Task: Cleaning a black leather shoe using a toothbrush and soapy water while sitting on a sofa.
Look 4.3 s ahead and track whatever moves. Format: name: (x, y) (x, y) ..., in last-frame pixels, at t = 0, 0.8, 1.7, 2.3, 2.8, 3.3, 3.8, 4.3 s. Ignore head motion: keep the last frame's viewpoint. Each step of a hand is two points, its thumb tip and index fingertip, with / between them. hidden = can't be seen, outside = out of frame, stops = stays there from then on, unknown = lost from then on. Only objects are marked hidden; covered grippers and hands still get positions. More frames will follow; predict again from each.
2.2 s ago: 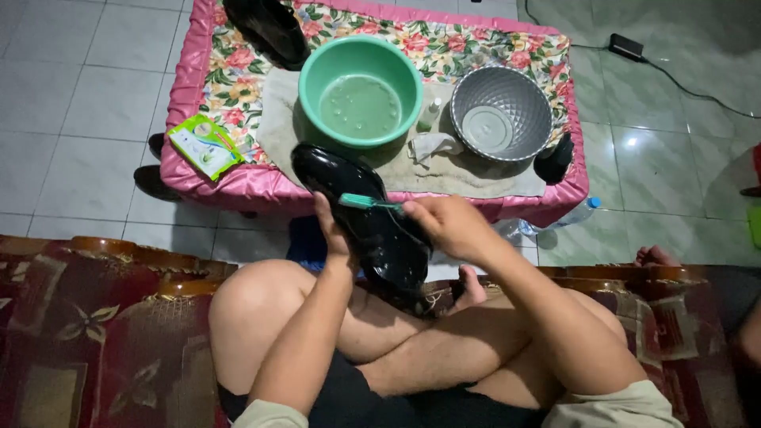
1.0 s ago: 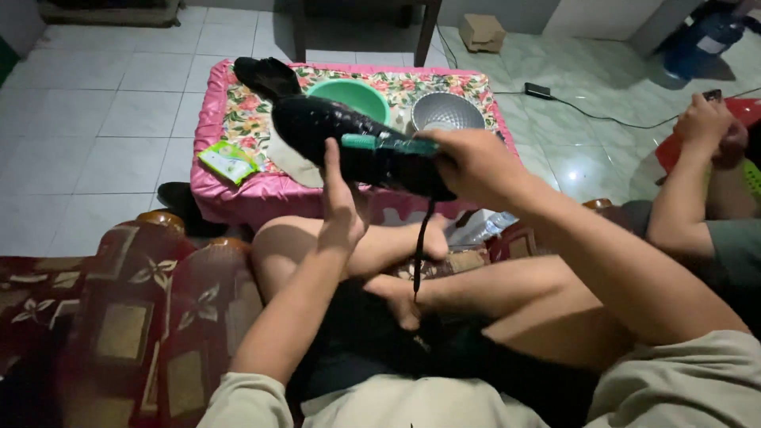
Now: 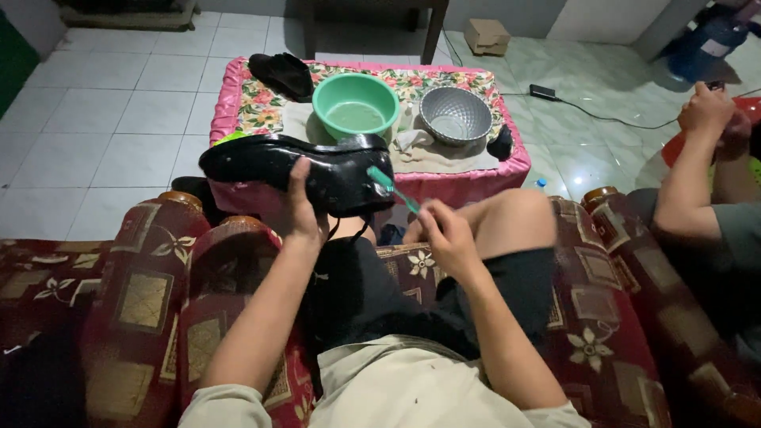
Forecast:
black leather lace-up shoe: (307, 170) (319, 231) (318, 229) (312, 229) (326, 235) (339, 241) (343, 243) (346, 240)
green toothbrush: (402, 197) (394, 249) (395, 249) (419, 230) (398, 234) (403, 235) (382, 220) (353, 188)
left hand: (321, 149)/(303, 151) (321, 224)/(321, 210) (319, 225)/(325, 211) (318, 211)/(327, 211) (329, 213)/(348, 216) (360, 233)/(357, 223) (353, 229)/(346, 215) (368, 244)/(357, 224)
right hand: (418, 211)/(412, 213) (410, 247)/(404, 253) (412, 251)/(408, 256) (437, 238)/(430, 246) (414, 238)/(414, 242) (419, 237)/(418, 245) (396, 217)/(404, 214) (370, 184)/(377, 191)

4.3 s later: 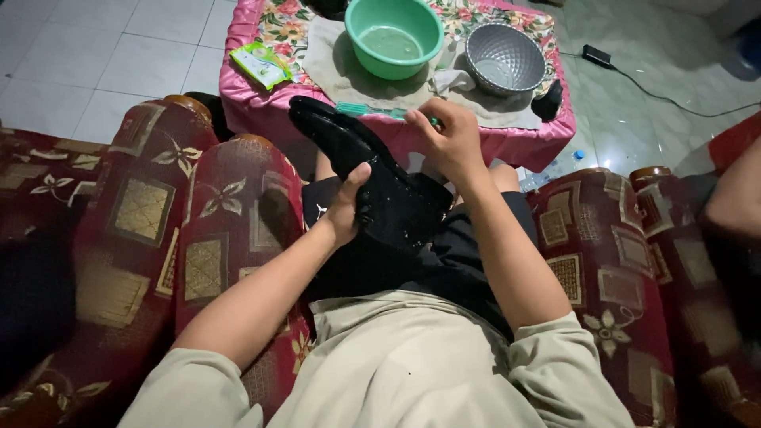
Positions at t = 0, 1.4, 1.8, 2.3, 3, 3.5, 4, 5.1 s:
black leather lace-up shoe: (371, 171) (330, 158) (317, 148) (316, 145) (321, 146) (331, 159) (322, 152) (324, 145)
green toothbrush: (386, 113) (441, 176) (436, 176) (410, 180) (420, 159) (399, 175) (435, 160) (428, 163)
left hand: (397, 178)/(385, 156) (316, 146)/(355, 138) (288, 133)/(325, 124) (301, 127)/(330, 126) (315, 127)/(318, 130) (357, 154)/(346, 155) (328, 148)/(349, 145) (310, 130)/(326, 126)
right hand: (408, 109)/(414, 121) (455, 182)/(452, 197) (450, 185)/(445, 199) (424, 186)/(427, 207) (436, 182)/(435, 202) (410, 192)/(414, 207) (446, 181)/(442, 196) (441, 178)/(436, 199)

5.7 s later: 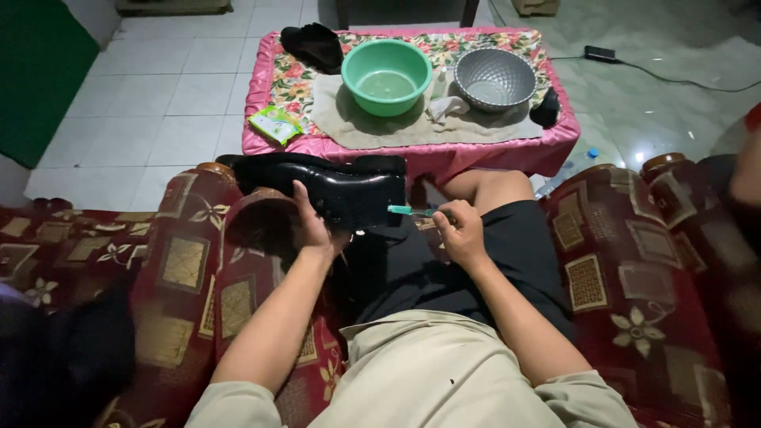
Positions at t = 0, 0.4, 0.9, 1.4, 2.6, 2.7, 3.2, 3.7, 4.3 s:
black leather lace-up shoe: (321, 187) (345, 195) (337, 191) (339, 188) (339, 191) (344, 193) (348, 199) stops
green toothbrush: (422, 213) (436, 201) (425, 212) (421, 190) (431, 203) (429, 206) (433, 208) (442, 204) (441, 202)
left hand: (305, 164)/(314, 181) (304, 165)/(334, 171) (321, 162)/(332, 177) (319, 158)/(333, 175) (311, 163)/(340, 171) (315, 172)/(343, 174) (322, 175)/(353, 178) (326, 175)/(354, 176) (334, 176)/(353, 180)
right hand: (435, 209)/(435, 215) (451, 202)/(441, 210) (439, 211)/(440, 215) (436, 199)/(430, 206) (441, 207)/(435, 216) (442, 208)/(435, 219) (444, 209)/(435, 221) (457, 205)/(446, 217) (452, 205)/(444, 215)

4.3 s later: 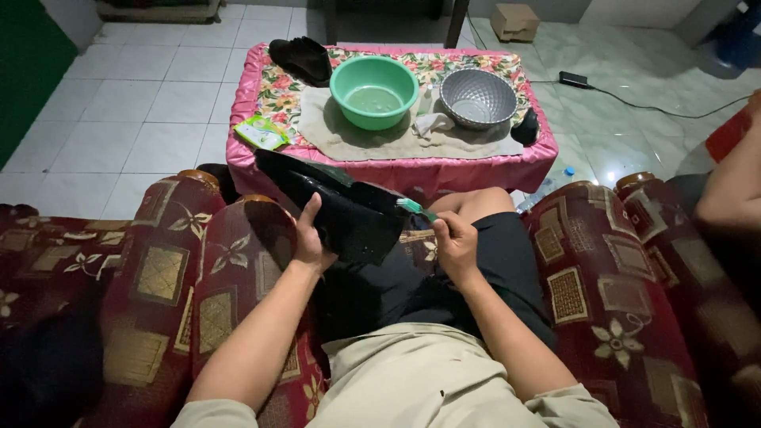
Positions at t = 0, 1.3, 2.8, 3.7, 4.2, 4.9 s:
black leather lace-up shoe: (337, 204) (337, 205) (324, 202) (320, 198) (345, 199) (345, 205)
green toothbrush: (427, 214) (431, 213) (410, 208) (409, 207) (432, 227) (395, 246)
left hand: (321, 185)/(340, 190) (330, 190)/(345, 198) (343, 191)/(344, 191) (326, 186)/(330, 189) (344, 201)/(350, 201) (320, 185)/(343, 187)
right hand: (438, 217)/(429, 227) (442, 214)/(435, 223) (421, 220)/(428, 227) (414, 222)/(410, 237) (403, 238)/(428, 213) (411, 250)/(414, 237)

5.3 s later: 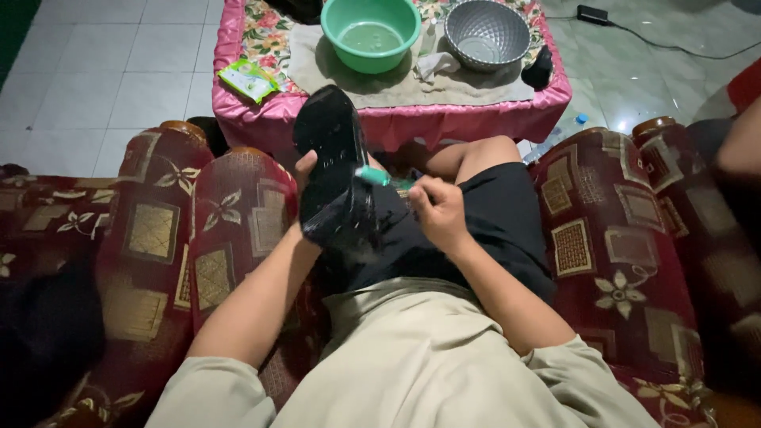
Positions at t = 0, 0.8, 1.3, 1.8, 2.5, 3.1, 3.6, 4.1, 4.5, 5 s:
black leather lace-up shoe: (335, 172) (320, 189) (306, 183) (307, 180) (320, 197) (329, 203) (324, 202) (334, 197) (326, 193) (319, 187)
green toothbrush: (398, 183) (357, 250) (355, 240) (349, 242) (381, 176) (396, 164) (409, 138) (355, 205) (416, 145) (408, 164)
left hand: (316, 151)/(348, 153) (298, 163)/(347, 147) (313, 151)/(338, 129) (297, 158)/(346, 146) (301, 167)/(362, 165) (316, 168)/(369, 176) (316, 167)/(370, 168) (320, 150)/(361, 166) (317, 159)/(358, 162) (307, 152)/(363, 135)
right hand: (412, 188)/(413, 206) (372, 250)/(387, 236) (368, 240)/(383, 230) (365, 242)/(384, 234) (392, 186)/(400, 196) (406, 176)/(412, 199) (419, 157)/(427, 190) (371, 213)/(388, 210) (426, 159)/(430, 186) (412, 182)/(416, 194)

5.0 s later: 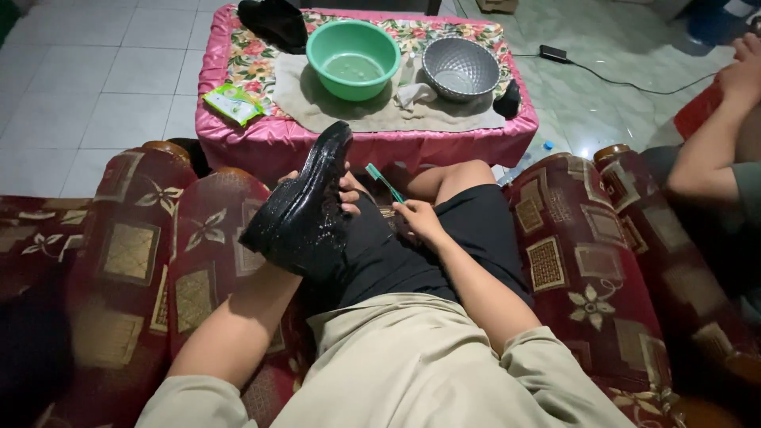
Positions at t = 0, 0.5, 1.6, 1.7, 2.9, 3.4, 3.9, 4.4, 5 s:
black leather lace-up shoe: (304, 208) (306, 208) (303, 207) (303, 207) (304, 208) (372, 215) (438, 207) (442, 217) (446, 228)
green toothbrush: (389, 187) (384, 193) (379, 199) (379, 199) (380, 182) (407, 183) (501, 179) (466, 186) (491, 130)
left hand: (293, 174)/(347, 159) (294, 176)/(346, 164) (293, 176)/(344, 164) (289, 180)/(344, 164) (290, 179)/(339, 181) (383, 166)/(416, 157) (427, 180)/(433, 169) (445, 207)/(451, 206) (448, 246)/(445, 205)
right hand: (393, 204)/(397, 216) (390, 210)/(394, 220) (388, 215)/(391, 215) (388, 215)/(391, 214) (384, 201)/(385, 207) (403, 218)/(388, 214) (464, 220)/(470, 207) (497, 191)/(492, 192) (511, 149)/(502, 162)

